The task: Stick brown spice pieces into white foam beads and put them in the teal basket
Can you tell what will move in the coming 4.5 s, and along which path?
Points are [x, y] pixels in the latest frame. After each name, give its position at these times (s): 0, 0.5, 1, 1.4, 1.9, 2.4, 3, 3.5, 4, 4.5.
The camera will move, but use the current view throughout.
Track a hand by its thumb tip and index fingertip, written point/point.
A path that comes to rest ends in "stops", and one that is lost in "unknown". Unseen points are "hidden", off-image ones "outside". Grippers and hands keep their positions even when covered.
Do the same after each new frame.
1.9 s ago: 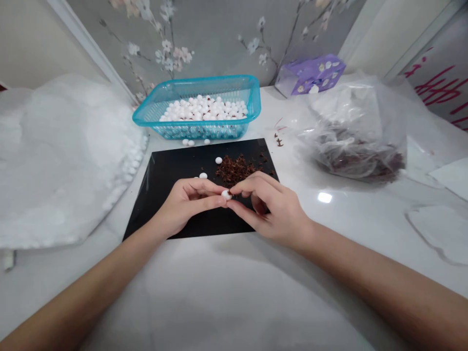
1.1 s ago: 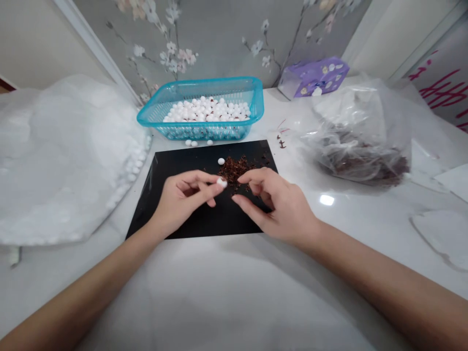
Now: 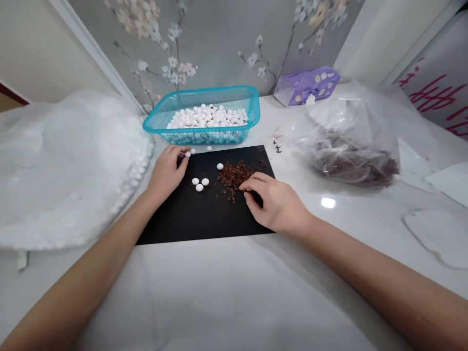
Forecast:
white foam bead: [188, 153] [232, 179] [235, 179] [235, 180] [236, 183] [234, 187] [233, 189] [234, 184] [236, 188] [236, 189]
left hand: [189, 158]/[193, 153] [233, 182]/[230, 170] [236, 188]/[235, 174] [236, 188]/[236, 177] [234, 189]/[235, 178] [235, 192]/[237, 185] [234, 191]/[238, 185] [232, 180]/[235, 193] [236, 186]/[237, 200] [235, 189]/[236, 203]
right hand: [249, 193]/[240, 191] [249, 187]/[245, 190] [246, 178]/[245, 180] [245, 179]/[245, 180] [244, 181]/[245, 182] [243, 187]/[245, 184] [237, 191]/[248, 191] [241, 194]/[240, 188] [243, 194]/[241, 194] [243, 196]/[243, 206]

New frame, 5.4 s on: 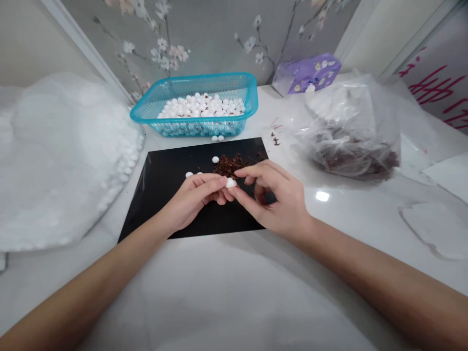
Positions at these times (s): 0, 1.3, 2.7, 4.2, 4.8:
white foam bead: [230, 183] [231, 186] [230, 182] [190, 166] [192, 166]
left hand: [229, 181]/[231, 196] [230, 183]/[232, 195] [233, 188]/[233, 186] [203, 171]/[189, 169] [202, 167]/[194, 168]
right hand: [236, 190]/[238, 182] [234, 193]/[238, 182] [238, 189]/[243, 189] [250, 184]/[243, 186] [251, 183]/[243, 185]

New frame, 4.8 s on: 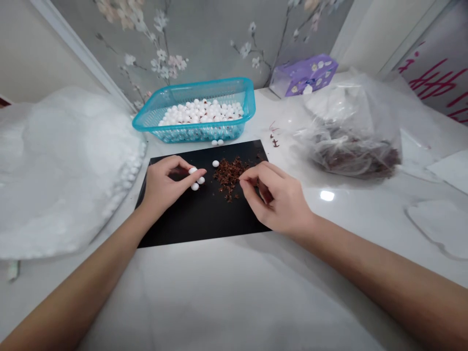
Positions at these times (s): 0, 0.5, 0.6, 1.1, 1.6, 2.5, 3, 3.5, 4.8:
white foam bead: [216, 164] [215, 164] [214, 167] [202, 162] [232, 193] [230, 194] [231, 197] [231, 198] [228, 149]
left hand: [203, 172]/[195, 173] [214, 172]/[219, 163] [215, 171]/[216, 167] [205, 168]/[204, 159] [236, 201]/[232, 187] [232, 200]/[227, 194] [233, 203]/[224, 183] [232, 204]/[222, 186] [219, 146]/[211, 145]
right hand: [251, 186]/[243, 188] [242, 190]/[236, 186] [242, 189]/[237, 189] [238, 198]/[231, 196] [245, 182]/[239, 184] [235, 200]/[232, 194] [236, 203]/[234, 199] [235, 205]/[237, 205] [245, 185]/[242, 180]

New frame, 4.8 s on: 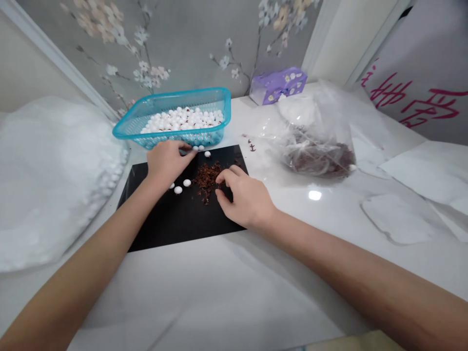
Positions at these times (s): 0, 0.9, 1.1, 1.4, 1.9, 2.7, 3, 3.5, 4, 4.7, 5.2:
white foam bead: [195, 149] [204, 198] [203, 196] [204, 194] [203, 196] [203, 200] stops
left hand: [199, 153]/[192, 153] [215, 204]/[208, 200] [211, 203]/[207, 197] [210, 199]/[211, 194] [209, 198]/[210, 198] [210, 203]/[208, 203] stops
right hand: [221, 190]/[218, 185] [215, 188]/[213, 187] [214, 190]/[211, 190] [217, 183]/[212, 178] [218, 189]/[200, 179] [218, 208]/[190, 188] [214, 206]/[189, 189] [212, 206]/[192, 190] [212, 205]/[195, 191] [214, 207]/[200, 198] [214, 206]/[199, 191]

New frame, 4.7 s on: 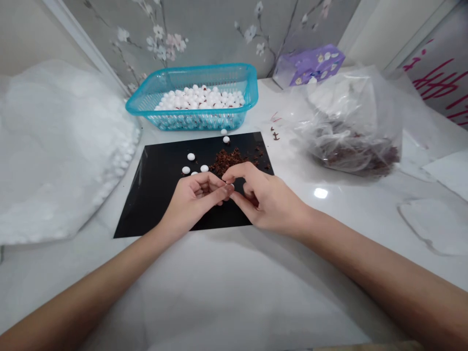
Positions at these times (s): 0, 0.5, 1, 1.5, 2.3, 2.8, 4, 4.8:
white foam bead: [229, 185] [231, 186] [229, 184] [203, 162] hidden hidden hidden hidden
white foam bead: [224, 132] [224, 132] [224, 132] [224, 132] [223, 130] [228, 165] [226, 165] [223, 164]
left hand: [235, 190]/[229, 192] [235, 189]/[230, 191] [231, 186]/[228, 191] [201, 166]/[203, 160] [224, 133]/[218, 131] [228, 166]/[226, 161] [225, 165]/[227, 164] [222, 163]/[226, 163]
right hand: [237, 195]/[225, 184] [237, 194]/[224, 176] [235, 190]/[231, 185] [245, 174]/[235, 155] [247, 175]/[236, 170] [246, 172]/[235, 167] [243, 175]/[231, 178] [247, 172]/[229, 178]

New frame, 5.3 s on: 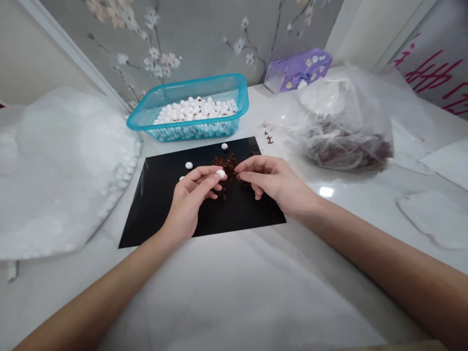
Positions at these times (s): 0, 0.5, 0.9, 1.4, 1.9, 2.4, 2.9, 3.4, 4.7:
white foam bead: [221, 174] [226, 180] [225, 180] [225, 180] [226, 180] [227, 179] [227, 179] [228, 180] [224, 183]
left hand: [220, 176]/[221, 171] [225, 179]/[229, 174] [226, 180]/[230, 174] [225, 179]/[226, 174] [225, 180]/[226, 179] [227, 180]/[228, 177] [228, 181]/[227, 176] [228, 182]/[227, 178] [222, 183]/[228, 176]
right hand: [240, 174]/[237, 171] [241, 175]/[229, 171] [240, 175]/[231, 175] [238, 170]/[236, 163] [234, 172]/[236, 161] [235, 171]/[237, 167] [234, 173]/[241, 171] [232, 174]/[241, 176] [228, 191]/[225, 169]

